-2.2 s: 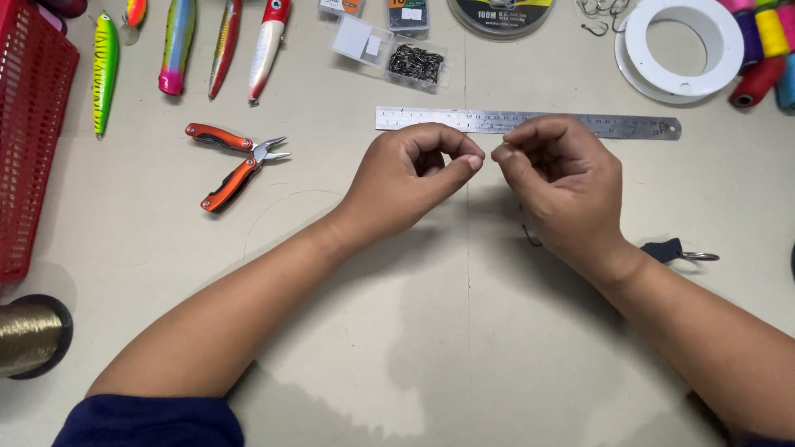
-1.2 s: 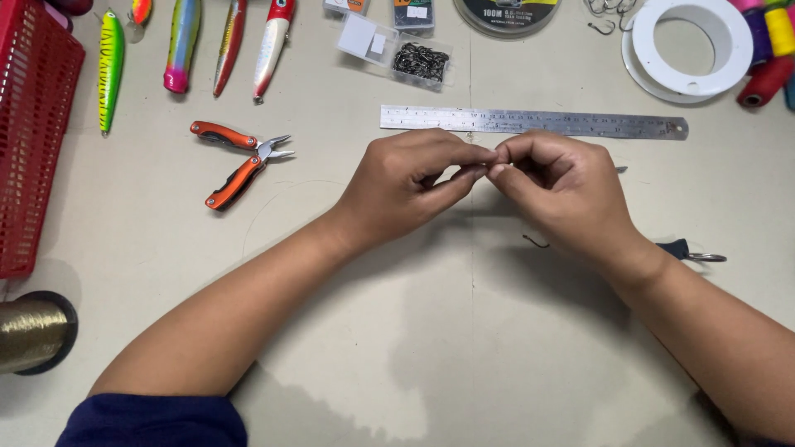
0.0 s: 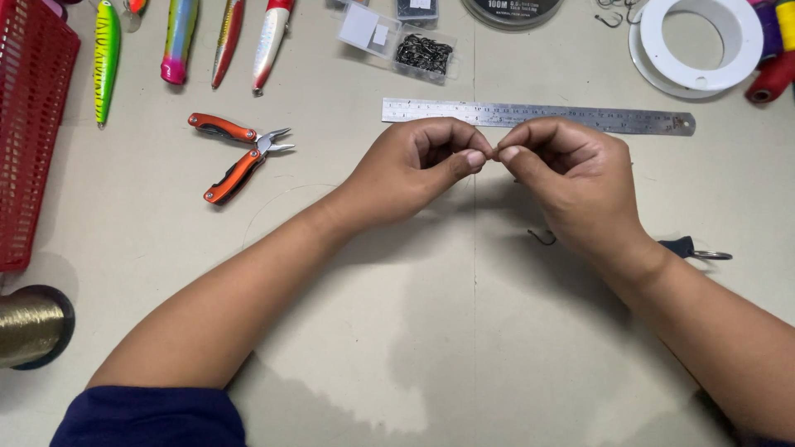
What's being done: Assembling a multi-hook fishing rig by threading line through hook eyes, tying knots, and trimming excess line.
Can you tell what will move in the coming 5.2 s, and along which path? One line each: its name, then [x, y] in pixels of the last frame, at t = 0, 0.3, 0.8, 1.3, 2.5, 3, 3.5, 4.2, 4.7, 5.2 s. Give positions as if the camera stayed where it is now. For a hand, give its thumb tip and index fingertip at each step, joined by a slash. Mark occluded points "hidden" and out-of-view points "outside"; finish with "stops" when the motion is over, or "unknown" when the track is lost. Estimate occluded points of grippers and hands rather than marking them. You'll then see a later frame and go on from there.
dark fishing hook: [542, 238] [542, 237] [536, 230] [534, 229] [521, 179] [527, 180] [537, 226] [541, 227] [539, 222] hidden
right hand: [505, 148]/[503, 142] [508, 147]/[506, 138] [510, 150]/[505, 142] [509, 149]/[504, 142] [488, 158]/[488, 156] [486, 154]/[497, 159] [501, 157]/[501, 166] [500, 162]/[498, 166] [511, 149]/[512, 152] [509, 162]/[503, 164]

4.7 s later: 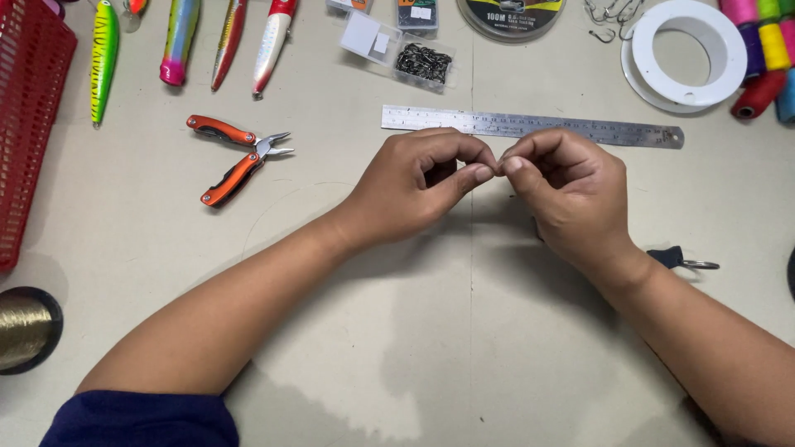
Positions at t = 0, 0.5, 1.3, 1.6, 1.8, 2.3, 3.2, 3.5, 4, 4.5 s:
right hand: [510, 159]/[511, 162] [509, 171]/[502, 173] [501, 167]/[503, 175] [505, 172]/[504, 179] [501, 176]/[501, 179] [500, 173]/[503, 179] [507, 169]/[505, 178] [504, 164]/[505, 174] [503, 167]/[504, 175] [507, 164]/[509, 166]

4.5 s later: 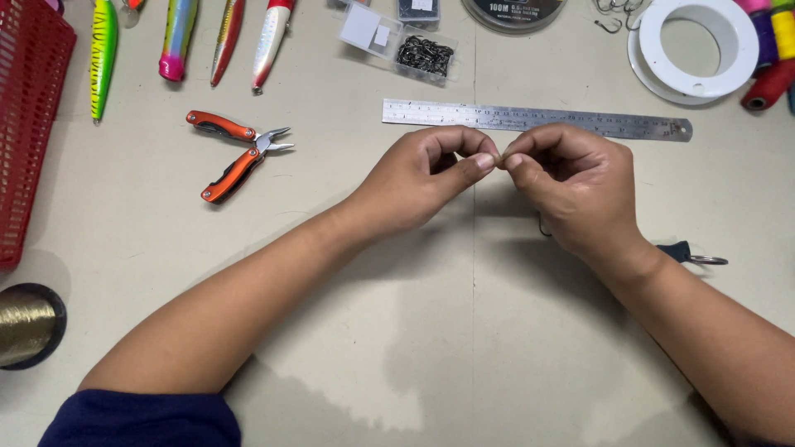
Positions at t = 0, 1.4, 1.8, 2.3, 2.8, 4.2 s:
left hand: [493, 158]/[495, 172] [488, 163]/[493, 173] [487, 163]/[495, 169] [489, 149]/[498, 150] [480, 146]/[491, 145] [479, 170]/[479, 163]
right hand: [509, 156]/[511, 158] [511, 161]/[512, 165] [513, 160]/[511, 162] [512, 160]/[510, 159] [511, 153]/[506, 152] [499, 169]/[503, 172]

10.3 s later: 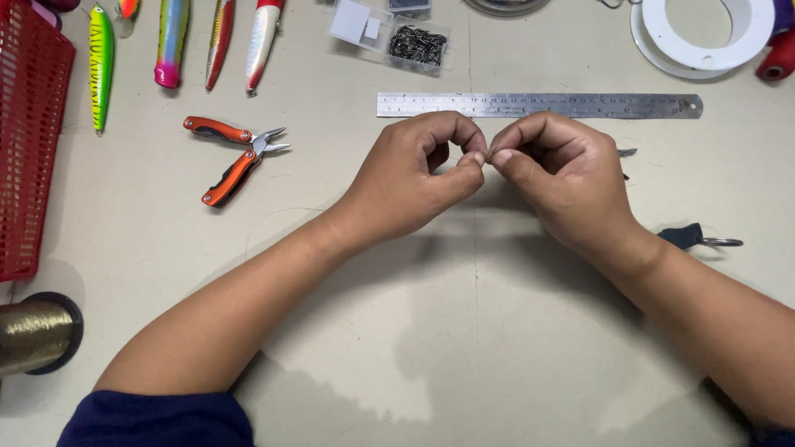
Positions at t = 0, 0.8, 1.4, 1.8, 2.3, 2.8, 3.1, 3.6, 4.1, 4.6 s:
left hand: [475, 163]/[477, 162] [478, 156]/[481, 165] [485, 156]/[488, 173] [483, 157]/[490, 171] [484, 144]/[491, 155] [493, 151]/[495, 161] [493, 154]/[496, 166] [490, 150]/[503, 156] [481, 146]/[489, 147] [475, 155]/[482, 156]
right hand: [495, 151]/[496, 151] [495, 157]/[511, 149] [497, 163]/[504, 163] [497, 160]/[499, 164] [498, 150]/[504, 152] [505, 149]/[514, 163] [514, 155]/[509, 160] [516, 157]/[509, 160] [498, 158]/[501, 157] [502, 148]/[499, 148]

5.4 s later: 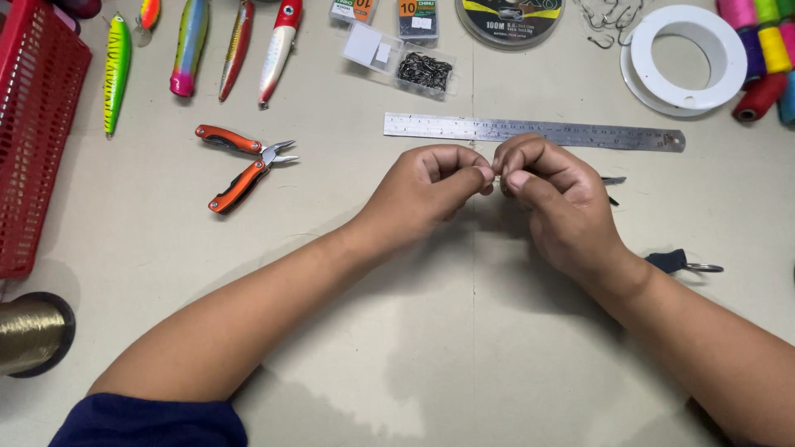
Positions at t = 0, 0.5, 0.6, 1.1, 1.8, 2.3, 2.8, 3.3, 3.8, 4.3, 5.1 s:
thin clear fishing line: [497, 178] [497, 182] [498, 185] [496, 189] [499, 180] [498, 177] [484, 171] [476, 163] [476, 164] [480, 172] [479, 176]
dark fishing hook: [504, 186] [505, 191] [506, 194] [508, 200] [518, 209] [521, 209] [505, 189] [489, 169] [473, 177] [488, 179] [501, 177]
left hand: [480, 173]/[491, 181] [485, 180]/[497, 198] [487, 183]/[500, 200] [487, 180]/[494, 194] [485, 183]/[494, 183] [485, 181]/[487, 182] [470, 174]/[470, 174] [462, 167]/[465, 167] [467, 164]/[467, 165] [464, 175]/[465, 173] [465, 178]/[466, 177]
right hand: [510, 174]/[507, 180] [520, 174]/[516, 172] [520, 169]/[518, 171] [515, 181]/[530, 164] [513, 162]/[527, 136] [515, 162]/[523, 127] [493, 178]/[492, 179] [516, 167]/[501, 134] [480, 180]/[483, 147] [489, 179]/[492, 182] [491, 184]/[495, 176]

